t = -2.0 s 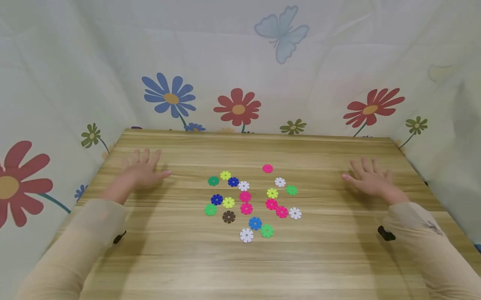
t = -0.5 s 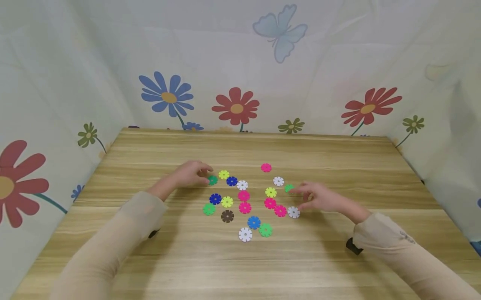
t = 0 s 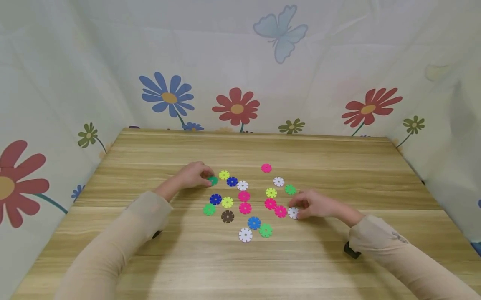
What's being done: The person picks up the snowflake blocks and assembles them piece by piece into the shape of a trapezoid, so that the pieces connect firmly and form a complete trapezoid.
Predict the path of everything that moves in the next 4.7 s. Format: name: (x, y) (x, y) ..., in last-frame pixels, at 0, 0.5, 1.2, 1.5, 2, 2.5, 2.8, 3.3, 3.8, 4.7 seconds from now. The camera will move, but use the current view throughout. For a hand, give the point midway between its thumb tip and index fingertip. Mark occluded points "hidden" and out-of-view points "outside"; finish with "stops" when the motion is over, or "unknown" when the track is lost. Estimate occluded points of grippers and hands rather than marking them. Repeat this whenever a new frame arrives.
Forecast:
dark green snowflake block: (213, 181) (212, 179) (215, 175) (224, 175) (240, 184) (247, 189) (248, 191) (246, 193) (243, 189) (231, 186)
white snowflake block: (293, 213) (295, 213) (290, 206) (281, 194) (268, 191) (260, 190) (258, 191) (254, 193) (252, 191) (241, 187)
left hand: (210, 180) (209, 180) (212, 175) (220, 176) (235, 185) (241, 189) (241, 191) (241, 192) (245, 191) (238, 189)
right hand: (286, 210) (289, 212) (284, 203) (276, 192) (263, 187) (255, 186) (253, 187) (251, 189) (250, 186) (263, 186)

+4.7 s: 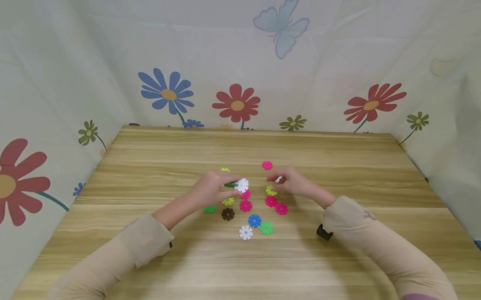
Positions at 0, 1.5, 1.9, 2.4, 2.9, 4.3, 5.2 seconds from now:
dark green snowflake block: (232, 184) (231, 186) (234, 187) (234, 188) (234, 190) (229, 196) (233, 194)
white snowflake block: (242, 185) (242, 186) (245, 187) (244, 190) (245, 191) (240, 198) (244, 195)
yellow snowflake block: (271, 190) (269, 184) (261, 185) (256, 189) (255, 191) (252, 198) (253, 195)
left hand: (239, 187) (238, 189) (241, 189) (241, 189) (242, 191) (236, 196) (241, 197)
right hand: (264, 184) (265, 183) (256, 184) (252, 187) (252, 190) (247, 197) (249, 196)

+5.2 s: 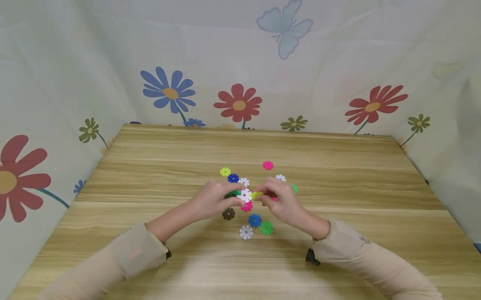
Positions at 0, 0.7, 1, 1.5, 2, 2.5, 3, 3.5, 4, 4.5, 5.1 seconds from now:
white snowflake block: (245, 195) (243, 191) (237, 189) (237, 189) (237, 190) (236, 190) (236, 191) (238, 191) (240, 193) (240, 193) (235, 192)
yellow snowflake block: (255, 195) (253, 189) (247, 187) (247, 187) (247, 187) (246, 188) (246, 189) (248, 190) (251, 191) (251, 190) (247, 188)
light green snowflake block: (294, 188) (294, 188) (294, 188) (294, 188) (291, 191) (293, 193) (294, 197) (287, 192) (266, 190) (261, 189) (255, 187)
right hand: (251, 195) (254, 187) (274, 174) (275, 177) (280, 183) (287, 191) (288, 195) (280, 189) (260, 185) (255, 185) (249, 183)

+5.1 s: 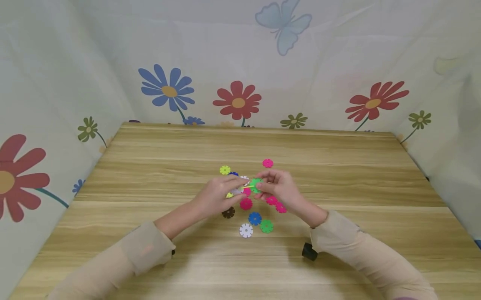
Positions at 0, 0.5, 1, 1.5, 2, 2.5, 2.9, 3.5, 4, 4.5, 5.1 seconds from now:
white snowflake block: (235, 191) (227, 189) (222, 186) (222, 188) (223, 189) (225, 188) hidden hidden hidden hidden hidden
yellow snowflake block: (247, 187) (238, 187) (232, 185) (233, 187) (233, 188) (235, 188) (237, 187) (238, 190) (237, 190) (230, 187) (227, 185)
light green snowflake block: (256, 186) (247, 186) (242, 185) (243, 187) (244, 187) (246, 188) (248, 187) (249, 191) (249, 188) (240, 185) (237, 182)
pink snowflake block: (271, 200) (271, 200) (271, 200) (271, 199) (274, 193) (267, 183) (262, 185) (258, 189) (257, 184) (249, 180) (246, 176)
right hand: (249, 182) (249, 184) (263, 195) (264, 199) (268, 191) (263, 181) (257, 183) (253, 189) (252, 184) (262, 176) (275, 174)

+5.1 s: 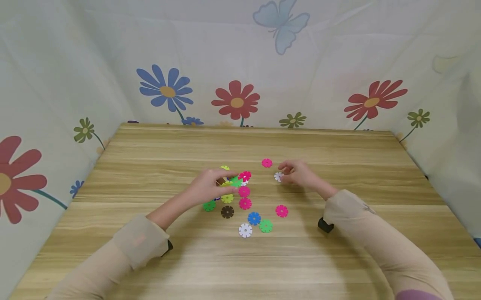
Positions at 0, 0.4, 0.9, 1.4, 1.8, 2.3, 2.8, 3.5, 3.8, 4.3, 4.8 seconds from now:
dark green snowflake block: hidden hidden hidden hidden (215, 218) (217, 222) (212, 214) (211, 207) stops
white snowflake block: hidden hidden hidden hidden (223, 212) hidden hidden (221, 201) (223, 201) (223, 202) (221, 204)
yellow snowflake block: (226, 185) (226, 185) (226, 184) (227, 184) (231, 205) (233, 207) (228, 198) stops
light green snowflake block: (236, 182) (236, 182) (235, 182) (236, 181) (239, 202) (238, 202) (234, 196) (239, 190) (240, 188) (241, 192) (240, 195)
pink snowflake block: (245, 176) (245, 176) (244, 175) (244, 175) (245, 196) (246, 197) (244, 191) (249, 187) stops
white snowflake block: (279, 177) (279, 177) (280, 179) (282, 182) (276, 183) (274, 185) (273, 186) (264, 187) (262, 185) stops
left hand: (235, 182) (235, 181) (235, 181) (236, 180) (235, 183) (238, 202) (232, 192) (236, 186) (236, 184) (241, 184) (241, 186)
right hand: (274, 174) (273, 176) (274, 179) (276, 181) (270, 182) (269, 184) (268, 186) (258, 185) stops

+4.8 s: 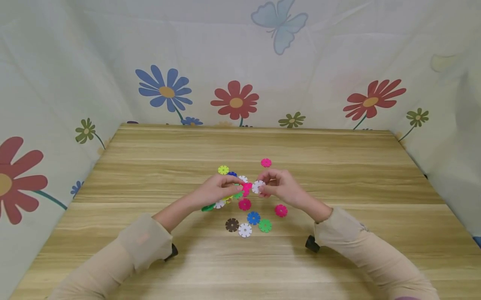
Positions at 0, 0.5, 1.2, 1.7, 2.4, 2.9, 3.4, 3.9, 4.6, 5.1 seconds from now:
light green snowflake block: (238, 194) (237, 182) (237, 183) (239, 184) (237, 184) (234, 185) (232, 185) (229, 184) stops
pink snowflake block: (247, 187) (246, 182) (245, 181) (246, 180) (246, 182) (244, 183) (242, 183) (238, 181) stops
white snowflake block: (258, 187) (257, 186) (257, 185) (257, 185) (257, 184) (253, 185) (251, 185) (249, 183) stops
right hand: (253, 185) (253, 184) (252, 183) (253, 182) (253, 183) (249, 185) (245, 186) (250, 185) (274, 209) (277, 210)

